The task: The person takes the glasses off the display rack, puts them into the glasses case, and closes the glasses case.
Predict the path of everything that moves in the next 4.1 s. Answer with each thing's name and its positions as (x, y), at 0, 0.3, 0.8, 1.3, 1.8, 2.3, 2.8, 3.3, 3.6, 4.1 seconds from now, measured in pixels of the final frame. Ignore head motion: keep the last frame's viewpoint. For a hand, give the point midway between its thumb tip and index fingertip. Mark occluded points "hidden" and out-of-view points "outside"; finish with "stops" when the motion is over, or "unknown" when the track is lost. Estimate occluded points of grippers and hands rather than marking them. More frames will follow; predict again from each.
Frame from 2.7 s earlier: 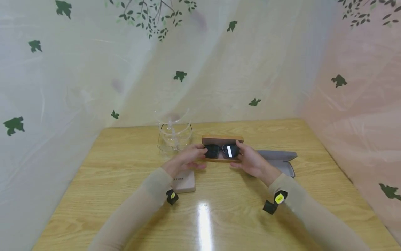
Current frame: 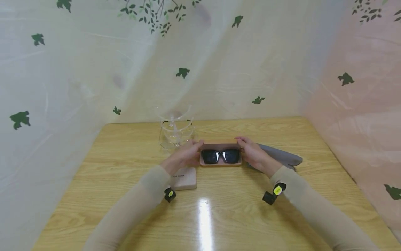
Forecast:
left hand: (203, 143) (202, 144) (200, 146) (199, 149) (198, 150) (198, 153) (198, 155) (198, 155) (196, 153) (172, 148)
right hand: (237, 140) (235, 142) (234, 143) (234, 145) (235, 149) (235, 152) (234, 154) (233, 154) (230, 149) (211, 142)

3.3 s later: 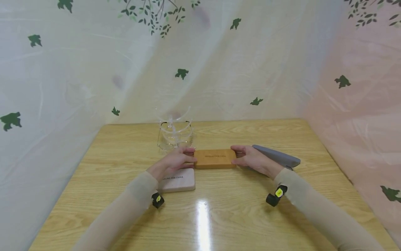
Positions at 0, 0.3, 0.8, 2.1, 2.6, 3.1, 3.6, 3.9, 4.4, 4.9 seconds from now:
left hand: (197, 156) (195, 153) (171, 149) (157, 144) (159, 145) (160, 146) (160, 143) (159, 142) (159, 141) (164, 147)
right hand: (232, 155) (228, 150) (210, 142) (194, 139) (194, 139) (193, 140) (193, 140) (194, 140) (194, 140) (197, 138)

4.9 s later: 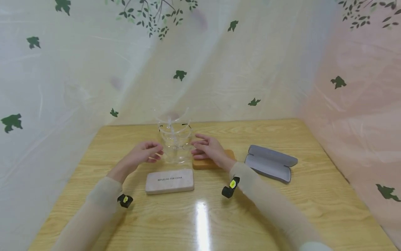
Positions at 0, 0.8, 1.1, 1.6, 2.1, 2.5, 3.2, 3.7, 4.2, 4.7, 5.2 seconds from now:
thin metal-framed clear glasses: (177, 146) (191, 156) (193, 157) (205, 155) (209, 155) (210, 153) (210, 153) (209, 153) (209, 154) stops
left hand: (163, 149) (175, 167) (177, 168) (189, 154) (195, 150) (195, 147) (194, 146) (196, 148) (197, 152) (199, 153) (201, 153)
right hand: (196, 139) (207, 146) (210, 148) (221, 148) (227, 149) (228, 147) (226, 147) (225, 147) (224, 150) (226, 149) (224, 152)

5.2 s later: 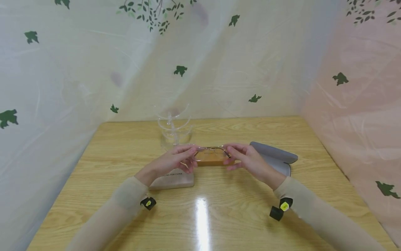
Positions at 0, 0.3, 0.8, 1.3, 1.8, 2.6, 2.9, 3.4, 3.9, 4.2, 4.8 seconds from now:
thin metal-framed clear glasses: (211, 153) (211, 155) (213, 156) (224, 155) (250, 158) (267, 161) (270, 163) (270, 163) (269, 164) (268, 163) (265, 162)
left hand: (201, 150) (200, 151) (201, 152) (210, 155) (235, 154) (252, 157) (253, 159) (254, 159) (252, 151) (252, 151) (250, 147)
right hand: (225, 149) (225, 151) (227, 151) (239, 150) (264, 160) (284, 161) (286, 161) (289, 155) (292, 148) (291, 145) (286, 146)

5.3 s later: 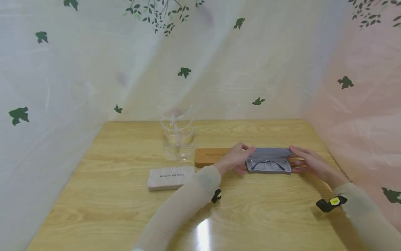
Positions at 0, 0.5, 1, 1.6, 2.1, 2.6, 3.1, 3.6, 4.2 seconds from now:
left hand: (253, 149) (253, 150) (254, 151) (254, 153) (254, 158) (254, 160) (254, 159) (254, 158) (235, 128)
right hand: (290, 149) (290, 150) (289, 152) (288, 153) (288, 157) (287, 160) (287, 159) (287, 158) (285, 127)

